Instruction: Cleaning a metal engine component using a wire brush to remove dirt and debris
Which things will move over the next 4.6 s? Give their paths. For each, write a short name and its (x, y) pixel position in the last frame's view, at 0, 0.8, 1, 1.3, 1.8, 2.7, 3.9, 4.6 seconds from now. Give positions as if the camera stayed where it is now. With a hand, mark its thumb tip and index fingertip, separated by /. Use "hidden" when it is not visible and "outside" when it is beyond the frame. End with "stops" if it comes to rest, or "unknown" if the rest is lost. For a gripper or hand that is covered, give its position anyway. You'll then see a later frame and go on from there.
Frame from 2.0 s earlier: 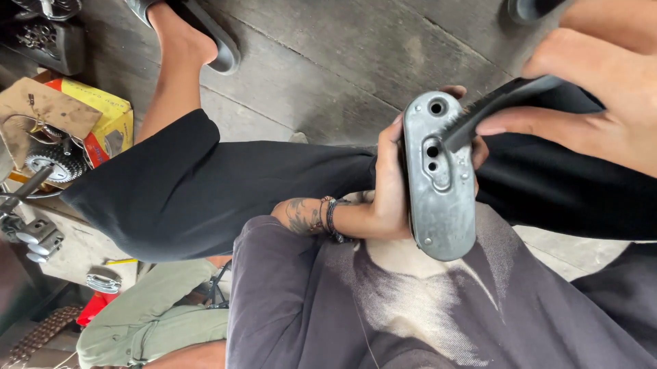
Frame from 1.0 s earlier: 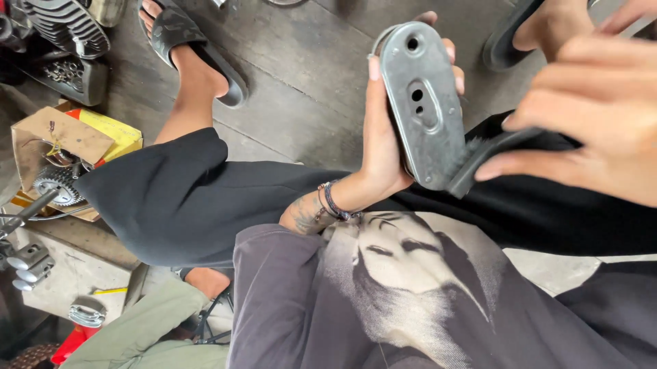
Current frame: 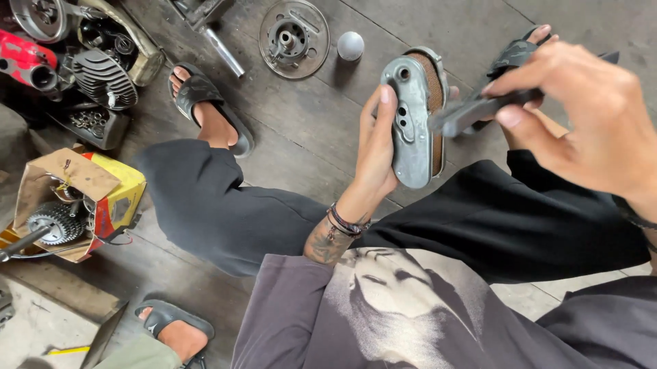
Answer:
oval metal air filter: (413, 119) (412, 125) (415, 120) (434, 134) (435, 142) (441, 134) (347, 15) outside
black-handled wire brush: (524, 94) (548, 107) (551, 119) (549, 116) (566, 86) (565, 79) (444, 69) outside
left hand: (388, 88)/(426, 71) (377, 102)/(413, 52) (387, 101)/(415, 46) (416, 110)/(445, 60) (433, 124)/(460, 70) (421, 120)/(458, 55) outside outside
right hand: (502, 104)/(496, 89) (489, 125)/(504, 118) (487, 139)/(490, 130) (488, 156)/(485, 146) (520, 100)/(523, 97) (517, 92)/(525, 85) (414, 73)/(415, 58) outside

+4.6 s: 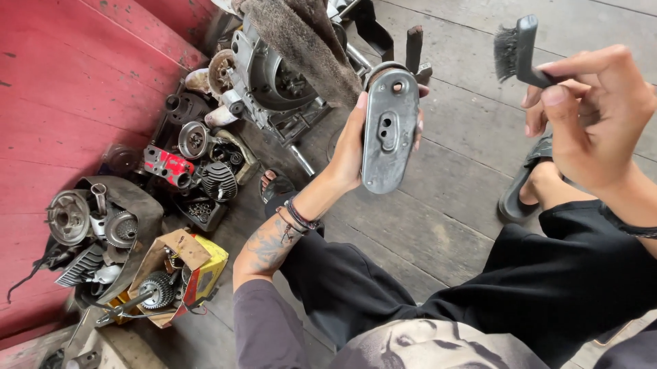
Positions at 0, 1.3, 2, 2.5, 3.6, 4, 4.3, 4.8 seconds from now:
oval metal air filter: (390, 128) (419, 127) (417, 127) (417, 124) (414, 123) (408, 117) (413, 118) (406, 120)
black-handled wire brush: (570, 87) (504, 148) (501, 155) (515, 146) (513, 148) (510, 154) (492, 169) (516, 178)
left hand: (366, 90)/(424, 93) (402, 94)/(435, 112) (395, 99)/(420, 118) (395, 97)/(427, 106) (390, 94)/(417, 121) (385, 90)/(417, 103) (389, 95)/(399, 123) (384, 83)/(443, 88)
right hand: (553, 82)/(551, 73) (489, 136)/(488, 135) (485, 153)/(485, 145) (496, 137)/(494, 131) (486, 144)/(486, 137) (482, 154)/(476, 142) (466, 177)/(461, 165) (492, 187)/(489, 171)

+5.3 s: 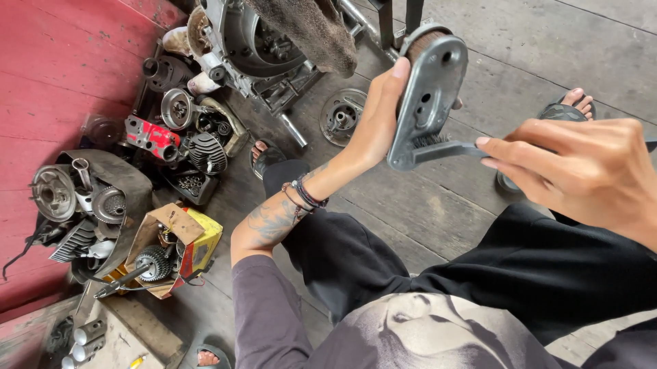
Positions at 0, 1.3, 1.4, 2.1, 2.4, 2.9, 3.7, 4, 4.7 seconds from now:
oval metal air filter: (428, 98) (434, 109) (432, 114) (435, 112) (434, 110) (434, 113) (413, 100) (424, 109) (414, 104)
black-handled wire brush: (524, 150) (537, 139) (536, 142) (539, 138) (540, 142) (543, 143) (532, 170) (545, 143) (529, 163)
left hand: (403, 59)/(455, 85) (411, 79)/(425, 101) (413, 83)/(421, 112) (416, 77)/(432, 95) (418, 84)/(445, 73) (413, 86)/(446, 80) (380, 65)/(438, 94) (395, 71)/(450, 86) (395, 55)/(455, 61)
right hand: (487, 150)/(487, 150) (513, 131)/(515, 123) (510, 131)/(514, 125) (526, 133)/(527, 125) (524, 139)/(531, 129) (525, 138)/(531, 129) (499, 169)/(501, 159) (531, 138)/(537, 125) (488, 168)/(486, 162)

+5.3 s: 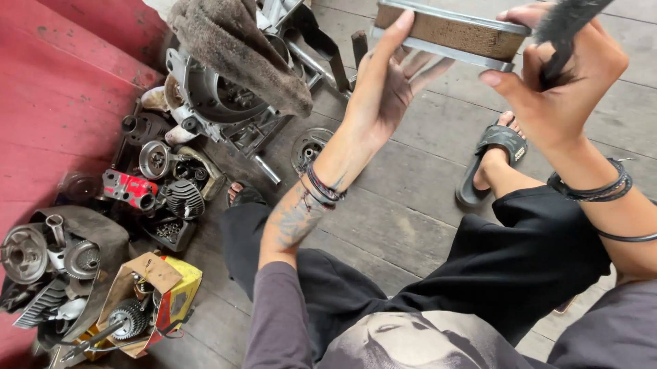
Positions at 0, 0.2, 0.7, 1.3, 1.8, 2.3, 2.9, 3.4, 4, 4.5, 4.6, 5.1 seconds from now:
oval metal air filter: (452, 36) (470, 102) (390, 158) (395, 171) (395, 172) (387, 171) (341, 168) (340, 170) (353, 166) (364, 144) (374, 140) (414, 156)
black-handled wire brush: (563, 46) (584, 54) (472, 123) (468, 129) (458, 145) (470, 127) (459, 148) (438, 169) (436, 169) (469, 145) (480, 133) (510, 102)
left hand: (411, 22)/(426, 8) (398, 137)/(436, 106) (367, 158)/(376, 119) (372, 170)/(387, 129) (370, 172)/(382, 136) (359, 174)/(373, 135) (320, 181)/(326, 147) (325, 186)/(320, 150) (344, 184)/(327, 148) (349, 159)/(346, 124) (357, 156)/(357, 122) (388, 160)/(397, 128)
right hand: (484, 73)/(508, 19) (515, 70)/(504, 35) (447, 137)/(456, 130) (405, 164)/(424, 152) (391, 188)/(409, 178) (415, 160)/(443, 138) (402, 173)/(434, 162) (398, 197)/(421, 185) (413, 194)/(424, 190) (437, 169)/(455, 160) (447, 152)/(468, 148) (472, 107)/(493, 111)

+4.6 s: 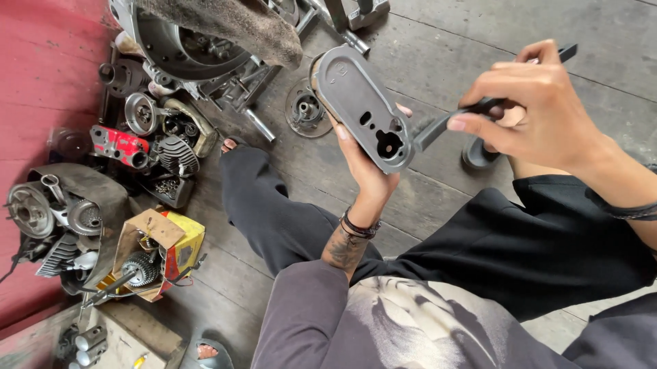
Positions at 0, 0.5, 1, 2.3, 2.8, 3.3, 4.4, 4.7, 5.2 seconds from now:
oval metal air filter: (362, 109) (408, 129) (404, 135) (383, 141) (387, 140) (387, 133) (392, 137) (388, 134) (377, 134)
black-handled wire brush: (491, 103) (533, 65) (486, 97) (469, 140) (482, 114) (474, 130) (478, 136) (468, 154) (469, 150)
left hand: (340, 129)/(344, 84) (377, 135)/(392, 92) (374, 138)/(391, 98) (353, 142)/(374, 103) (355, 138)/(380, 100) (355, 131)/(369, 95) (361, 134)/(379, 97) (355, 131)/(373, 97) (346, 132)/(362, 97)
right hand: (448, 124)/(474, 120) (483, 71)/(510, 74) (433, 121)/(460, 110) (409, 156)/(451, 148) (439, 109)/(480, 112) (425, 133)/(469, 131) (416, 146)/(452, 134) (404, 172)/(439, 165) (410, 158)/(451, 151)

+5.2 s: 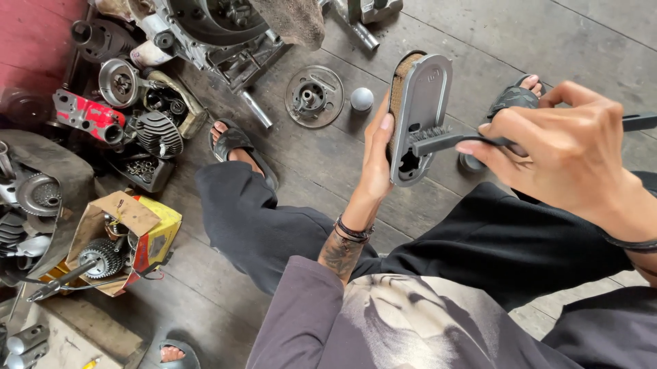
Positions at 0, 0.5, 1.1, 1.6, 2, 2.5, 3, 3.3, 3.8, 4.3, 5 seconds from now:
oval metal air filter: (419, 119) (417, 115) (396, 113) (423, 115) (431, 113) (416, 113) (418, 108) (403, 97) (435, 132) (426, 128) (423, 123)
black-handled wire brush: (524, 138) (524, 141) (535, 95) (510, 110) (511, 108) (490, 168) (512, 159) (560, 114) (560, 81) (521, 119) (517, 121)
left hand: (390, 113)/(403, 80) (386, 113)/(400, 78) (365, 105)/(415, 85) (389, 113)/(413, 81) (401, 106)/(422, 81) (387, 100)/(409, 78) (388, 98)/(424, 97) (380, 93)/(418, 71) (415, 112)/(441, 78) (406, 106)/(423, 80) (398, 105)/(407, 84)
right hand: (460, 143)/(500, 140) (461, 149)/(495, 143) (547, 80)/(519, 91) (488, 108)/(494, 100) (479, 105)/(485, 100) (453, 180)/(460, 170) (472, 172)/(476, 164) (548, 120)/(532, 103) (517, 93)/(554, 79) (436, 178)/(483, 154) (444, 155)/(496, 135)

